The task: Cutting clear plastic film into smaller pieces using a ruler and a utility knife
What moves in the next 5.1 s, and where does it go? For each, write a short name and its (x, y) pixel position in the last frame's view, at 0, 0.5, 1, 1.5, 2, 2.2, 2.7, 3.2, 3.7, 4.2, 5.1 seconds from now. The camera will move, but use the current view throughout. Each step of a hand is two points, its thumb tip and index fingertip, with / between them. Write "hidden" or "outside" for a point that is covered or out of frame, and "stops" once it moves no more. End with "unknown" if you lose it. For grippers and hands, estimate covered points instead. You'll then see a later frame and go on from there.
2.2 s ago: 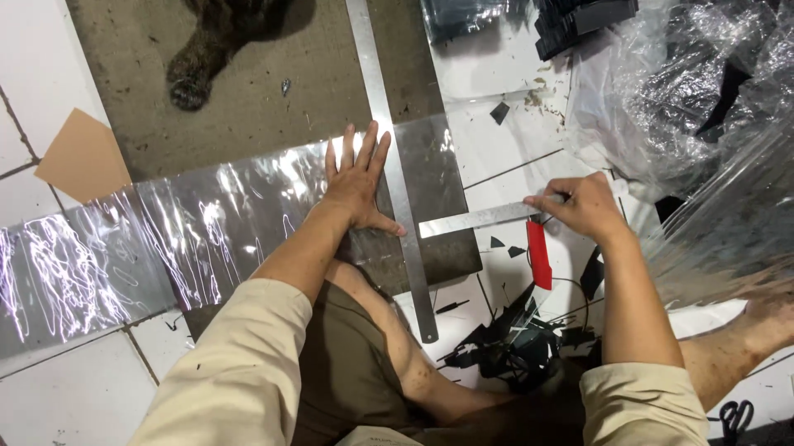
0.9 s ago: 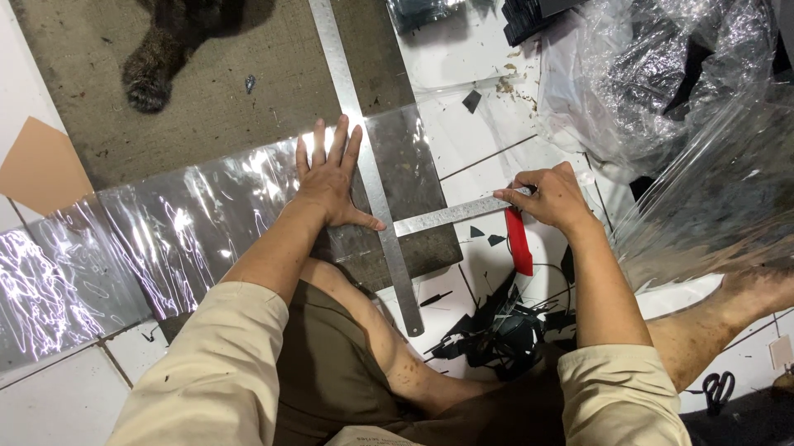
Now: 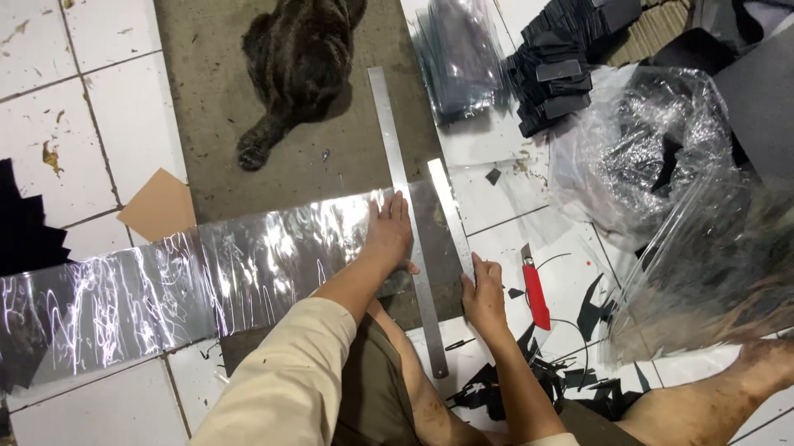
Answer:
short steel ruler: (458, 235) (432, 189) stops
red utility knife: (535, 290) (536, 280) (441, 218) (421, 203) (440, 289) (446, 310) (421, 196) (432, 251) (454, 272) (417, 199) (427, 209)
right hand: (463, 278)/(471, 256) (526, 285)/(544, 277) (445, 236)/(446, 209) (429, 217)/(420, 194) (454, 318)/(448, 280) (460, 344)/(451, 306) (428, 211)/(423, 188) (439, 271)/(431, 241) (458, 294)/(456, 284) (429, 215)/(420, 193) (436, 231)/(430, 204)

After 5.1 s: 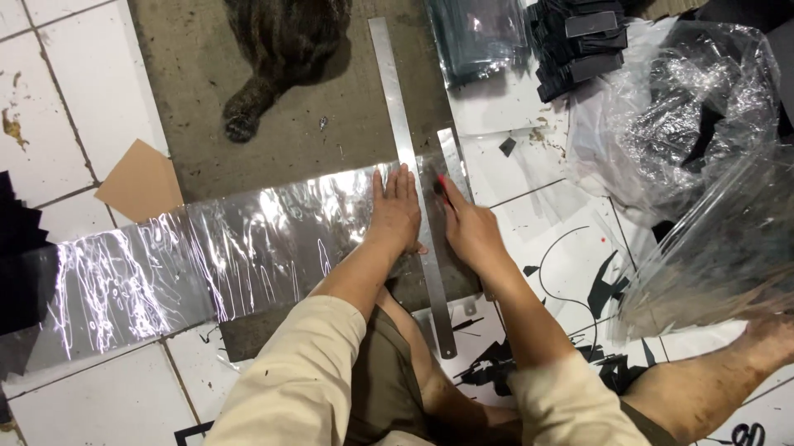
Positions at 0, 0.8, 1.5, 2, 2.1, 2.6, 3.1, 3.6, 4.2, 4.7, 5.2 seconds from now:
short steel ruler: (462, 188) (462, 188) (462, 188) (462, 188) (462, 188) (462, 188) (462, 188) (484, 214) (525, 229) stops
red utility knife: (443, 192) (451, 276) (431, 172) (444, 254) (453, 288) (433, 170) (441, 248) (496, 243) (536, 274) (534, 249) (534, 249)
small clear plastic film piece: hidden hidden hidden hidden hidden hidden hidden (461, 194) (461, 194) (465, 185) outside
right hand: (448, 211)/(442, 179) (464, 299)/(456, 260) (436, 186)/(429, 158) (457, 275)/(446, 234) (460, 312)/(454, 273) (437, 187)/(434, 157) (446, 269)/(436, 233) (469, 257)/(492, 250) (495, 232)/(509, 224) (473, 232)/(486, 216) (558, 9)/outside

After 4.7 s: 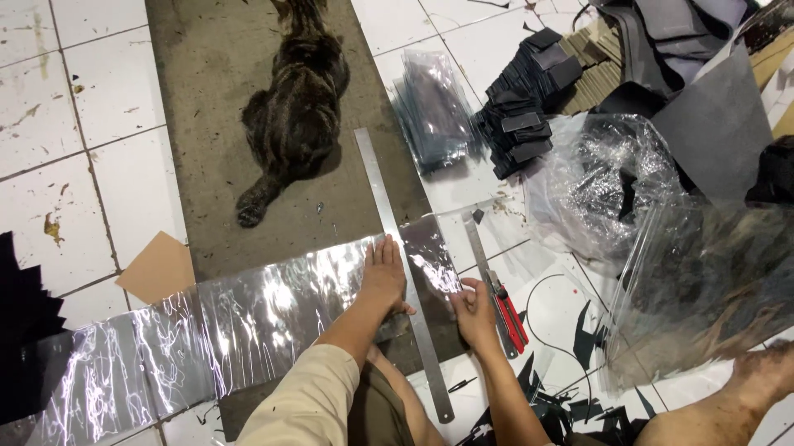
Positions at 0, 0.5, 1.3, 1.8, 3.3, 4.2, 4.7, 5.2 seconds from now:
short steel ruler: (489, 282) (489, 282) (489, 282) (489, 282) (475, 281) (490, 301) (484, 296) (486, 295)
long steel ruler: (402, 270) (402, 270) (402, 270) (413, 258) (390, 258) stops
long clear plastic film strip: (203, 341) (203, 341) (203, 341) (214, 338) (265, 312) (271, 305) stops
small clear plastic film piece: (437, 254) (448, 90) (431, 143) stops
left hand: (415, 316)/(394, 244) (416, 317)/(395, 245) (410, 301)/(394, 230) (401, 309)/(393, 242) (401, 320)/(394, 249) (403, 325)/(387, 250) stops
right hand: (451, 298)/(462, 283) (479, 124)/(486, 110) (419, 344)/(442, 315) (451, 368)/(461, 337) (484, 308)/(489, 296) (499, 296)/(512, 304) (477, 296)/(494, 299) (476, 296)/(494, 298)

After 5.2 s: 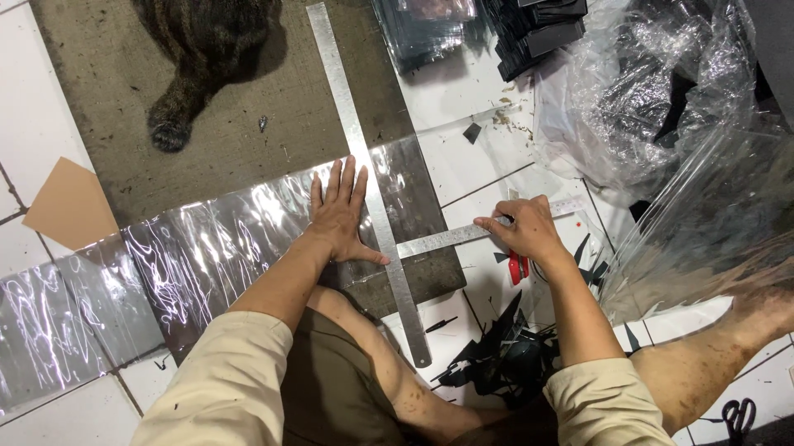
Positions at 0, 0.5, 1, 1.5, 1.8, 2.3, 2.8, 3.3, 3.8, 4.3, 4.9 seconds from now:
short steel ruler: (489, 228) (490, 226) (489, 227) (487, 225) (489, 201) (462, 136) (461, 134) (460, 132) (458, 132) (459, 134) (472, 153)
right hand: (476, 224)/(497, 225) (474, 222)/(496, 226) (475, 223)/(498, 225) (476, 222)/(497, 223) (476, 200)/(495, 203) (450, 137)/(472, 142) (446, 135)/(468, 139) (445, 134)/(469, 138) (444, 135)/(468, 139) (443, 136)/(467, 140) (458, 148)/(482, 151)

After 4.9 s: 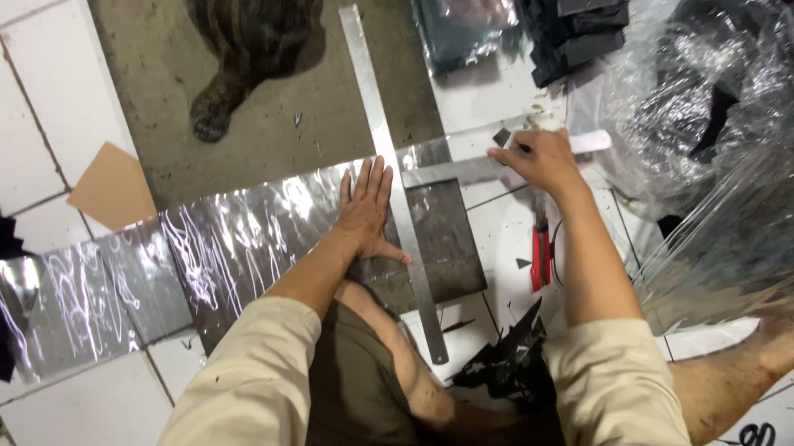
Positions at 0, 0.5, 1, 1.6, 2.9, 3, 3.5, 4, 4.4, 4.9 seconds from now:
short steel ruler: (509, 161) (513, 239) (517, 237) (517, 236) (496, 145) (496, 144) (496, 144) (501, 162) (495, 216) (495, 216)
red utility knife: (541, 248) (541, 248) (541, 248) (541, 248) (541, 248) (541, 248) (541, 248) (541, 248) (542, 250) (566, 240)
right hand: (490, 154)/(513, 158) (503, 236)/(522, 234) (502, 234)/(521, 232) (502, 232)/(522, 232) (479, 144)/(501, 148) (479, 143)/(500, 148) (478, 143)/(500, 146) (515, 167)/(512, 171) (523, 245)/(547, 228) (558, 238)/(570, 230)

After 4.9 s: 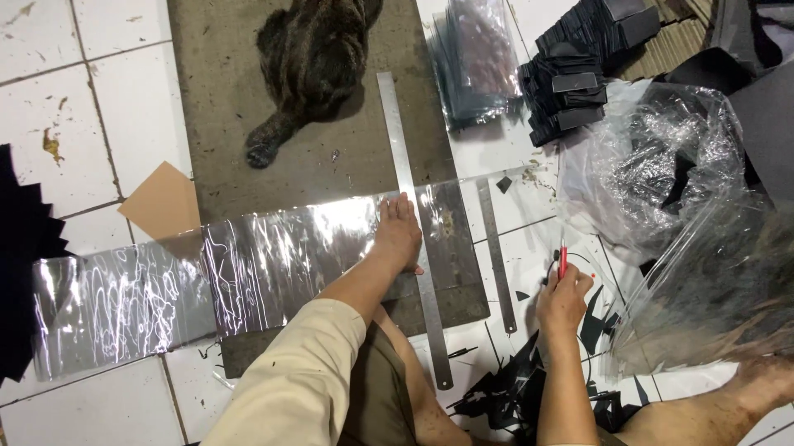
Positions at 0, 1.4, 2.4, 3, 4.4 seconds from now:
red utility knife: (562, 265) (446, 289) (436, 211) (445, 283) (448, 299)
right hand: (553, 274)/(562, 268) (454, 316)/(447, 275) (440, 227)/(435, 201) (455, 309)/(449, 268) (458, 323)/(453, 285)

